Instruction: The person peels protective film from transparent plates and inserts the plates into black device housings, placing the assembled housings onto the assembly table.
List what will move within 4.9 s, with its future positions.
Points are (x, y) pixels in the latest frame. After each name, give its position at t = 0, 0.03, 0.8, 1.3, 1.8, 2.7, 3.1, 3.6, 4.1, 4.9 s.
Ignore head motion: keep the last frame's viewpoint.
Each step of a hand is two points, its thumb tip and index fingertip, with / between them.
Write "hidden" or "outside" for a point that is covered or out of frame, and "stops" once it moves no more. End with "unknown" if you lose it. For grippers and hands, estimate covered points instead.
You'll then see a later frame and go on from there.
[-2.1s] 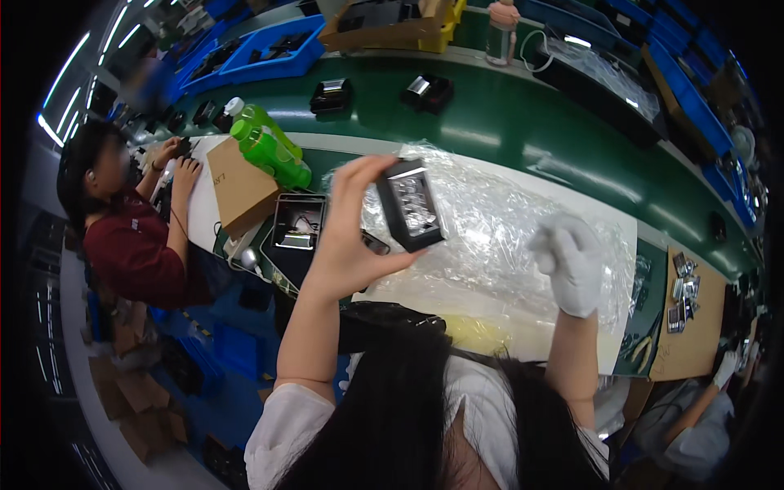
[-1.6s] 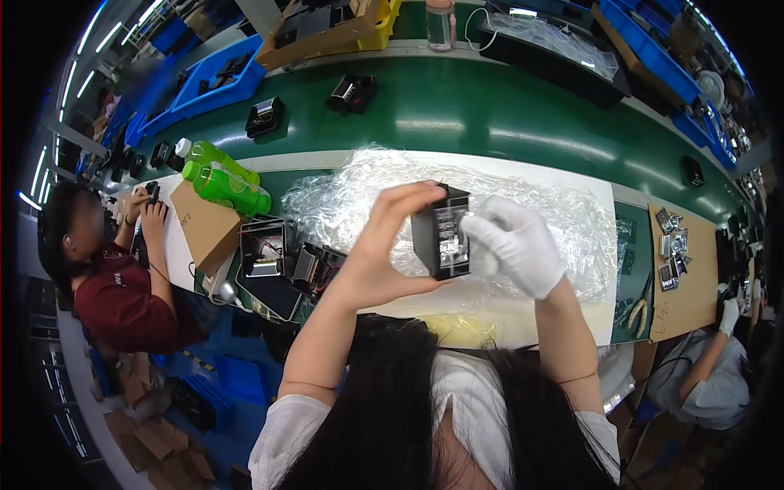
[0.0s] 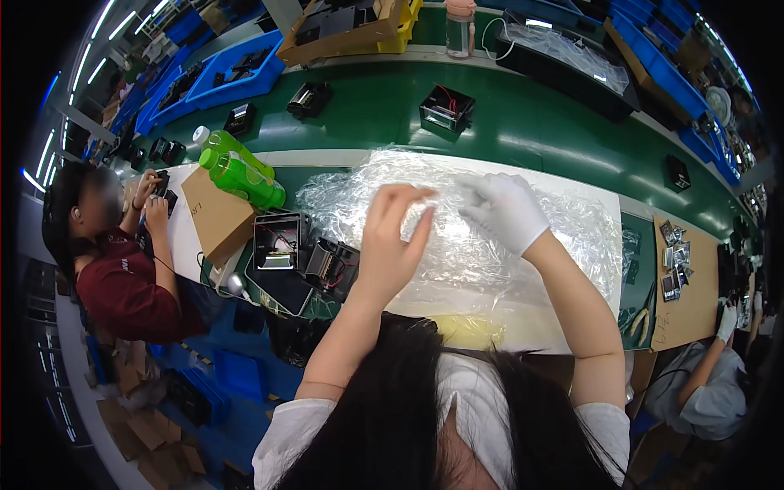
clear protective film sheet: (459, 196) (460, 197) (704, 298) (360, 341) hidden hidden hidden hidden hidden hidden
clear protective film sheet: hidden hidden hidden hidden (444, 238) (444, 238) (516, 220) (742, 195) (380, 108) (443, 278)
left hand: (440, 236)/(427, 188) (435, 229)/(419, 182) (461, 246)/(464, 209) (359, 325)/(376, 317) (314, 302)/(299, 290) (304, 327)/(297, 319) (300, 310)/(291, 302) (320, 307)/(316, 297) (317, 344)/(331, 342) (485, 191)/(475, 193)
right hand: (474, 202)/(473, 188) (475, 204)/(473, 188) (738, 325)/(738, 331) (453, 422)/(432, 411) (454, 245)/(453, 226) (471, 252)/(473, 246) (518, 210)/(517, 203) (764, 222)/(766, 204) (346, 209)/(367, 172) (522, 352)/(522, 317)

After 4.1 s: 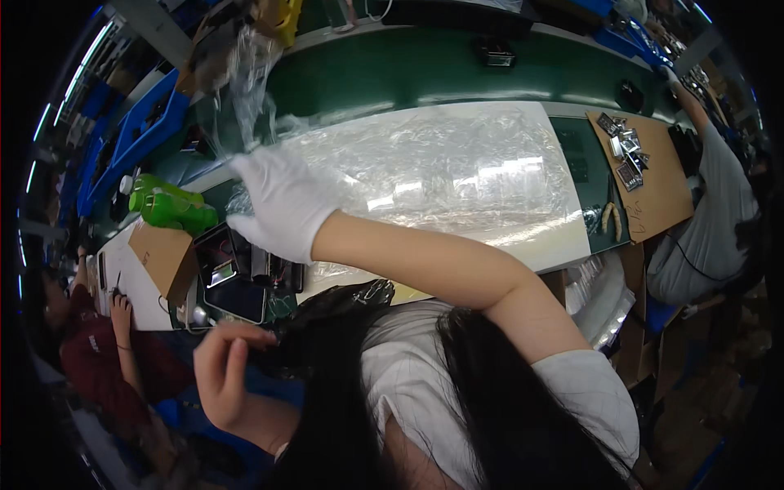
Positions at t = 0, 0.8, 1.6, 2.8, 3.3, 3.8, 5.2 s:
clear protective film sheet: (245, 98) (355, 229) (371, 230) (308, 305) (312, 435) hidden hidden
transparent plate: hidden (384, 121) (419, 134) (384, 161) (374, 88) (432, 33) hidden
left hand: (267, 338)/(281, 333) (382, 136)/(375, 143) (411, 124)/(417, 136) (255, 191)/(269, 204) (337, 420)/(329, 385) (277, 357)/(273, 343) (325, 331)/(321, 323)
right hand: (253, 202)/(261, 161) (454, 273)/(444, 237) (419, 148)/(427, 126) (381, 168)/(381, 162) (392, 119)/(411, 82) (432, 50)/(432, 44) (371, 214)/(353, 185)

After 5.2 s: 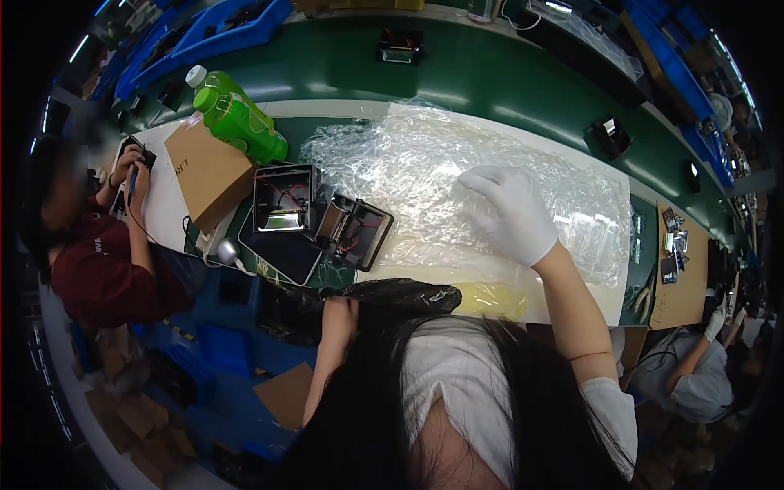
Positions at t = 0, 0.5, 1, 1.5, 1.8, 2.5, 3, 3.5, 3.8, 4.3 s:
black device housing: (399, 47) (399, 47) (399, 47) (399, 47) (399, 47) (399, 47) (399, 47) (320, 35) (371, 32) (487, 101)
transparent plate: hidden hidden hidden hidden (439, 167) (449, 191) (528, 164) (570, 136) (581, 132) hidden
left hand: (355, 303)/(353, 293) (433, 209)/(419, 175) (427, 213)/(420, 180) (434, 162)/(428, 156) (428, 161)/(423, 159) (411, 168)/(426, 158) (380, 51)/(376, 44) (304, 55)/(287, 62) (320, 40)/(313, 46) (409, 141)/(395, 115)
right hand: (478, 217)/(475, 183) (488, 212)/(487, 185) (499, 211)/(495, 188) (453, 214)/(450, 177) (446, 207)/(445, 172) (453, 203)/(455, 200) (531, 170)/(533, 169) (572, 143)/(571, 138) (582, 140)/(571, 135) (609, 73)/(594, 68)

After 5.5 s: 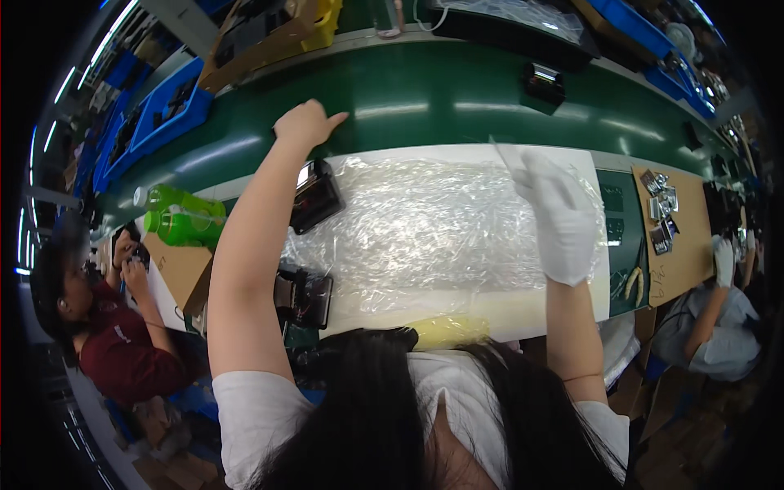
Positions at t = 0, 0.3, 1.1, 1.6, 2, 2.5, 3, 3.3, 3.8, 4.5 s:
black device housing: (356, 90) (349, 89) (382, 171) (382, 171) (380, 178) (391, 243) (421, 228) (494, 131) (471, 110) (471, 110)
black device housing: (544, 83) (544, 83) (544, 83) (544, 83) (544, 83) (544, 83) (544, 83) (544, 83) (544, 83) (360, 75)
transparent plate: (505, 159) (519, 140) (452, 161) (428, 228) (458, 215) (429, 238) (444, 222) hidden hidden hidden
transparent plate: hidden hidden hidden hidden hidden hidden hidden hidden (501, 195) (558, 165)
left hand: (340, 114)/(319, 115) (336, 73)/(331, 84) (381, 185)/(376, 167) (384, 198)/(385, 175) (380, 136)/(380, 146) (401, 140)/(404, 178) (417, 133)/(426, 166) (478, 87)/(477, 101) (489, 189)/(489, 189) (349, 85)/(340, 85)
right hand: (534, 189)/(538, 159) (522, 163)/(524, 141) (468, 164)/(463, 152) (441, 259)/(439, 240) (468, 226)/(464, 218) (444, 214)/(451, 210) (449, 218)/(453, 214) (500, 187)/(517, 170) (511, 252)/(507, 216) (588, 191)/(580, 169)

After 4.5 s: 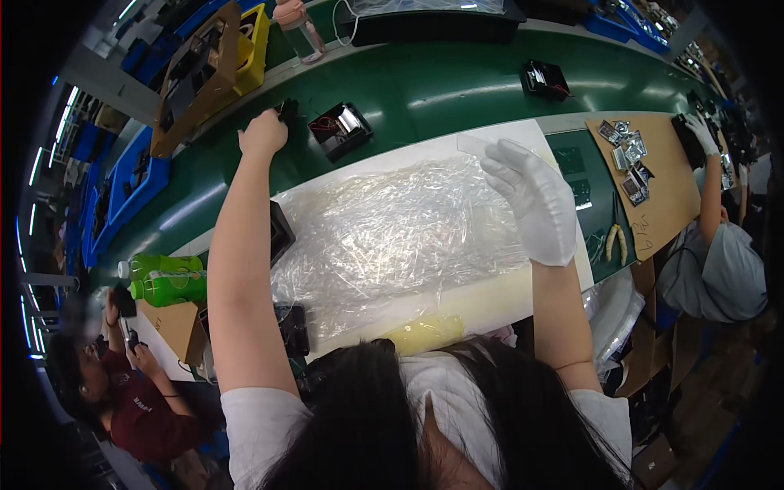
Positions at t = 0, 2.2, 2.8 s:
black device housing: (284, 113) (397, 191) (377, 178)
transparent plate: (480, 147) (489, 201) (473, 197)
left hand: (282, 122)/(276, 123) (432, 183)/(425, 173) (349, 126)/(365, 146)
right hand: (518, 164)/(506, 144) (505, 237)/(490, 198) (486, 199)/(475, 188)

